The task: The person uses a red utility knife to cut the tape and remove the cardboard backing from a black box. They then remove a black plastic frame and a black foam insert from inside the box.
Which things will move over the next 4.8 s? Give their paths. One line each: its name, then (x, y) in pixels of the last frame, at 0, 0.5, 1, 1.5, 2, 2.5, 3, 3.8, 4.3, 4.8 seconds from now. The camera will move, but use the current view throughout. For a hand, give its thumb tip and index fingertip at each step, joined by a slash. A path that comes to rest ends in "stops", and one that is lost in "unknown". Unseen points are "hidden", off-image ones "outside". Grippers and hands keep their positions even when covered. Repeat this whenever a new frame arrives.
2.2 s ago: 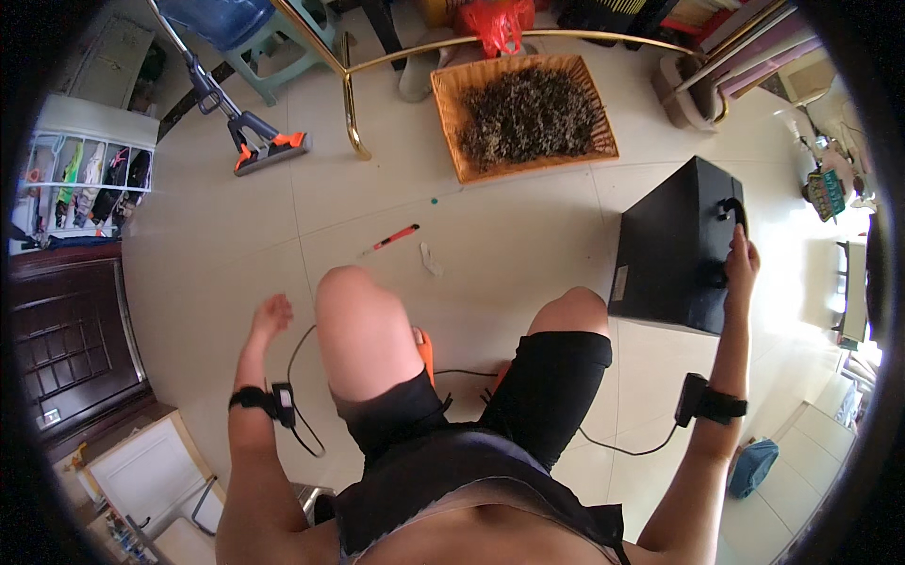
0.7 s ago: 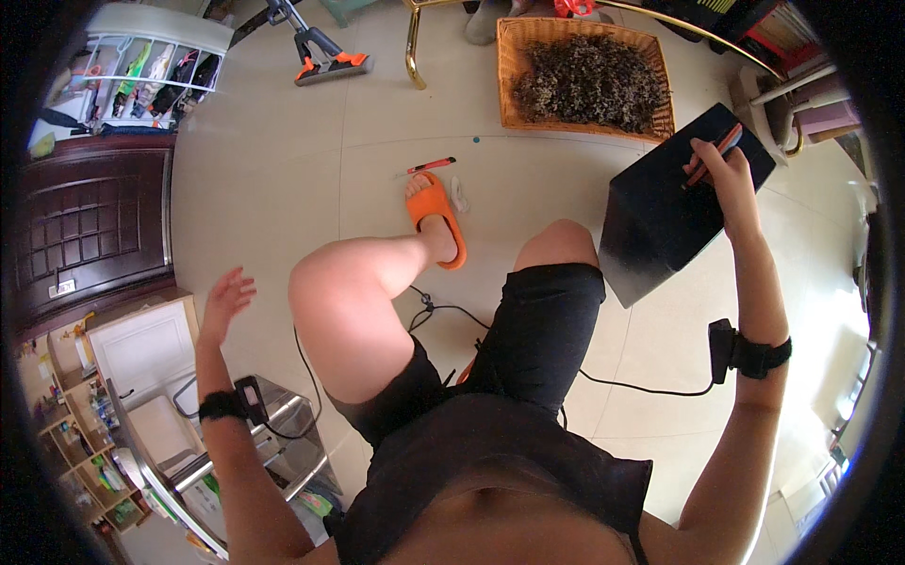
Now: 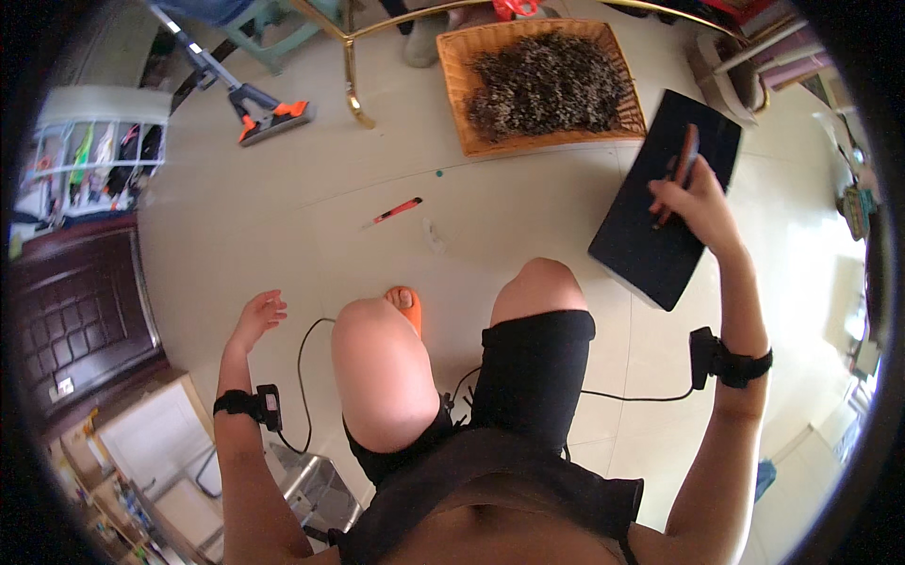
black and brown hinged box: (665, 201) (602, 237) (564, 256) (579, 267) (574, 259) (571, 261) (577, 269) (634, 299) (631, 289) (618, 286)
red utility knife: (394, 212) (394, 212) (394, 212) (394, 212) (394, 212) (402, 212) (408, 212) (532, 189) (528, 224) (501, 268)
left hand: (276, 301)/(280, 293) (387, 192)/(392, 187) (474, 218)/(481, 218) (433, 245)/(439, 243) (464, 230)/(469, 226) (430, 221)/(433, 209) (405, 219)/(401, 208) (547, 200)/(539, 179) (526, 224)/(520, 216) (504, 273)/(493, 263)
right hand: (654, 180)/(666, 172) (494, 274)/(536, 258) (585, 204)/(588, 194) (578, 168)/(596, 184) (572, 170)/(593, 178) (601, 183)/(610, 184) (684, 271)/(688, 257) (726, 421)/(745, 402) (744, 347)/(768, 326) (748, 345)/(778, 325)

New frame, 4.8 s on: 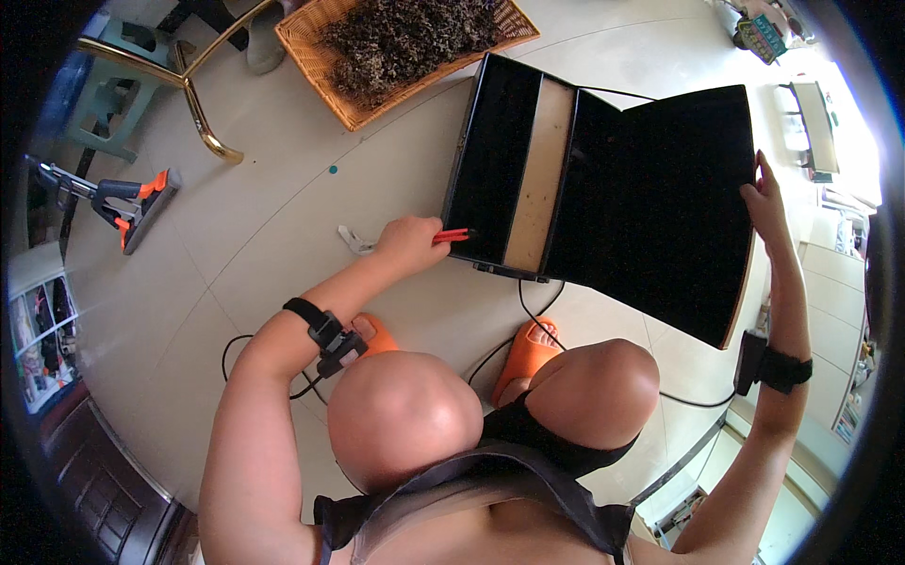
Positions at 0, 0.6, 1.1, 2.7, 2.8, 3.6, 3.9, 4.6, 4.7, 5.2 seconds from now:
black and brown hinged box: (583, 191) (552, 156) (533, 137) (508, 149) (511, 151) (510, 145) (506, 147) (495, 136) (515, 134) (518, 141)
red utility knife: (444, 236) (308, 170) (336, 205) (344, 201) (346, 201) (340, 152) (381, 164) (371, 204) (389, 198) (386, 199)
left hand: (447, 244)/(428, 240) (327, 167)/(327, 162) (353, 205)/(351, 200) (322, 180)/(339, 180) (322, 184)/(338, 182) (322, 180)/(329, 177) (362, 174)/(363, 169) (379, 220)/(362, 205) (393, 218)/(378, 198) (385, 222)/(380, 221)
right hand: (743, 182)/(758, 150) (741, 91)/(724, 24) (716, 62)/(683, 6) (699, 84)/(709, 58) (700, 85)/(709, 59) (656, 48)/(665, 29) (659, 46)/(668, 28) (629, 8)/outside (657, 17)/outside (610, 64)/(622, 40)

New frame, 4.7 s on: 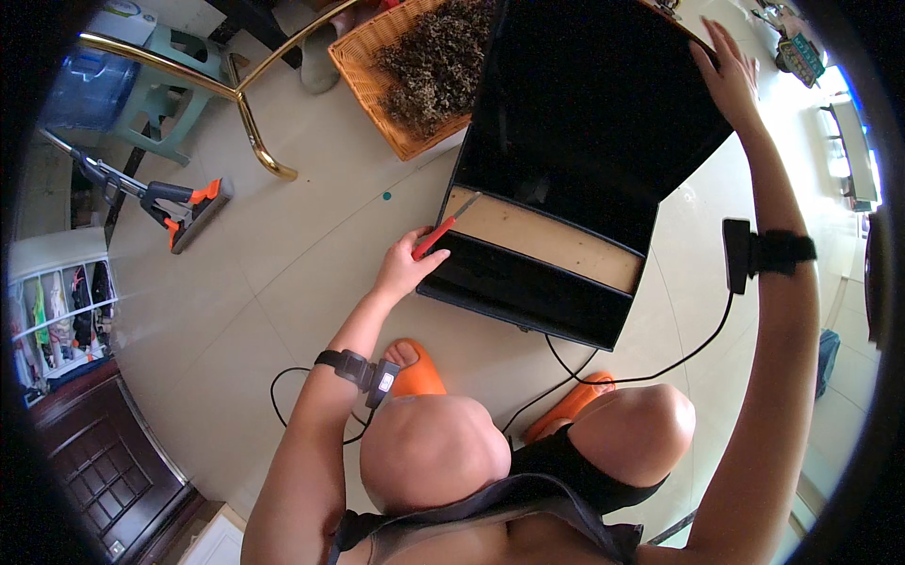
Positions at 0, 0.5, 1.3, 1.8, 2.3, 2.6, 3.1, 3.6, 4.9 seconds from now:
black and brown hinged box: (566, 172) (568, 177) (545, 203) (543, 203) (540, 212) (545, 210) (529, 212) stops
red utility knife: (440, 230) (435, 230) (382, 226) (417, 221) (422, 216) hidden hidden hidden hidden
left hand: (443, 249)/(428, 228) (434, 252)/(429, 251) (389, 247)/(391, 239) (406, 244)/(407, 217) (406, 230)/(408, 215) (428, 179)/(419, 179) (454, 187)/(446, 187) (454, 204)/(445, 204) (448, 213)/(438, 213)
right hand: (701, 47)/(709, 21) (657, 96)/(668, 71) (547, 200)/(543, 173) (485, 217)/(492, 207) (485, 216)/(487, 210) (476, 246)/(491, 204) (477, 285)/(483, 229) stops

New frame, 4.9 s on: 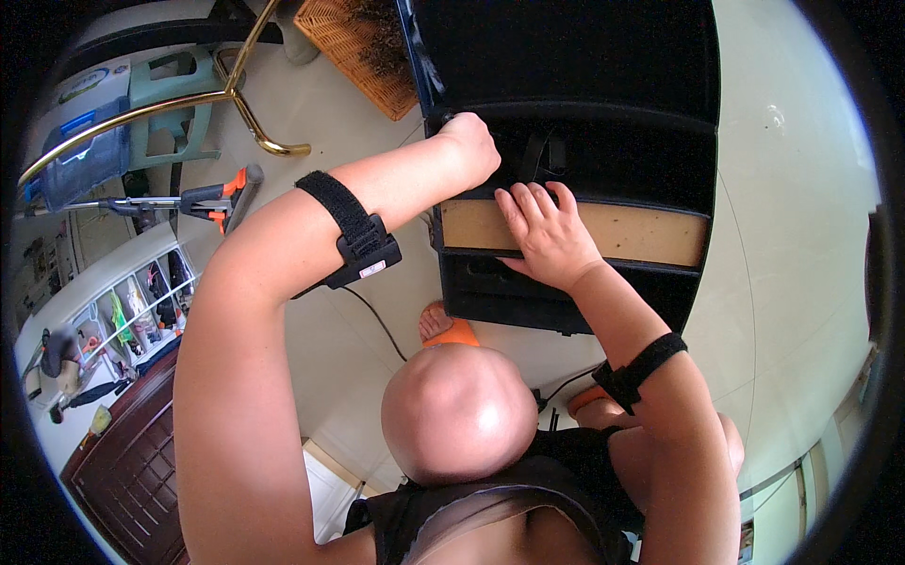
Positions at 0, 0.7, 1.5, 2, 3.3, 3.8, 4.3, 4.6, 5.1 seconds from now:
black and brown hinged box: (574, 162) (567, 169) (559, 176) (559, 164) (562, 178) (562, 184) (565, 188) (552, 183) (550, 166)
red utility knife: hidden hidden (390, 90) hidden (412, 117) (401, 114) (415, 163) (405, 117) (446, 122)
left hand: (473, 166)/(463, 165) (464, 167)/(456, 165) (420, 156)/(426, 150) (463, 167)/(456, 164) (441, 171)/(436, 169) (432, 167)/(431, 166) (388, 138)/(390, 139) (447, 159)/(440, 159) (470, 166)/(461, 165)

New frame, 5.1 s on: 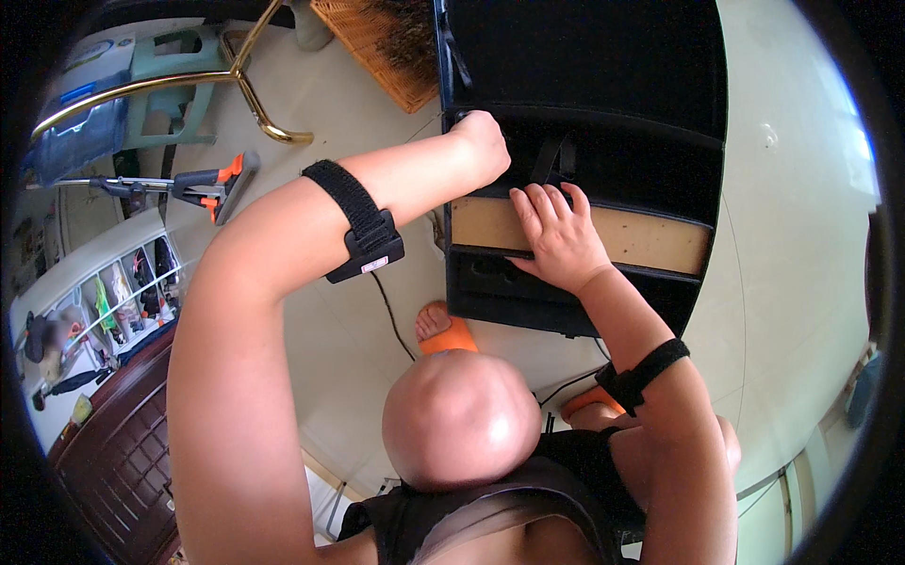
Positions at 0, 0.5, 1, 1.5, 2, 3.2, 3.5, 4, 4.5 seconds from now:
black and brown hinged box: (583, 167) (597, 191) (563, 238) (499, 250) (518, 260) (579, 271) (513, 310) stops
red utility knife: (458, 119) (419, 103) (413, 190) (443, 229) (456, 199) (462, 175) (431, 180) (395, 190) (322, 240)
black foam strip insert: hidden hidden hidden hidden hidden (589, 251) (578, 202) (553, 125) (341, 137)
left hand: (479, 165)/(470, 163) (436, 168)/(438, 162) (446, 193)/(430, 176) (469, 254)/(454, 215) (468, 217)/(460, 190) (484, 210)/(463, 187) (438, 194)/(449, 197) (414, 198)/(433, 212) (339, 221)/(347, 235)
right hand: (517, 256)/(520, 188) (515, 252)/(519, 187) (511, 250)/(519, 181) (528, 245)/(523, 172) (539, 222)/(541, 153) (516, 227)/(521, 213) (531, 178)/(545, 152) (652, 31)/(622, 15) (537, 184)/(563, 109)

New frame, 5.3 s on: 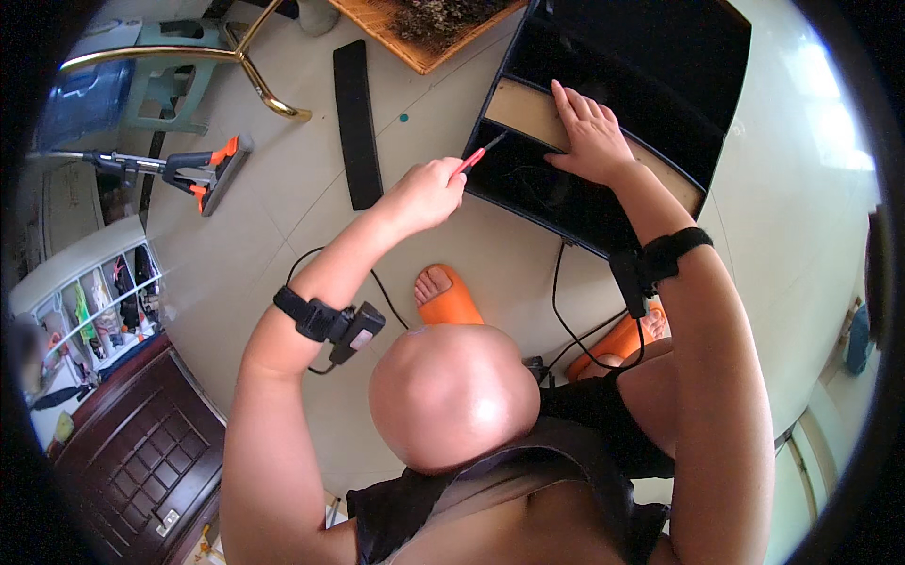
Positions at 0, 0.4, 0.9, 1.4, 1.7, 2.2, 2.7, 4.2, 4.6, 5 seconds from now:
black and brown hinged box: (611, 120) (641, 127) (646, 119) (641, 117) (643, 120) (640, 122) (636, 123) hidden hidden (642, 131)
red utility knife: (471, 160) (474, 173) (482, 156) (481, 150) (490, 139) (482, 156) (483, 151) (483, 165) (486, 148) (480, 145)
left hand: (468, 173)/(467, 175) (478, 168)/(484, 173) (487, 159)/(492, 162) (479, 150)/(485, 155) (488, 147)/(497, 152) (485, 155)/(490, 162) (484, 152)/(484, 157) (482, 165)/(490, 174) (490, 153)/(490, 157) (480, 146)/(485, 151)

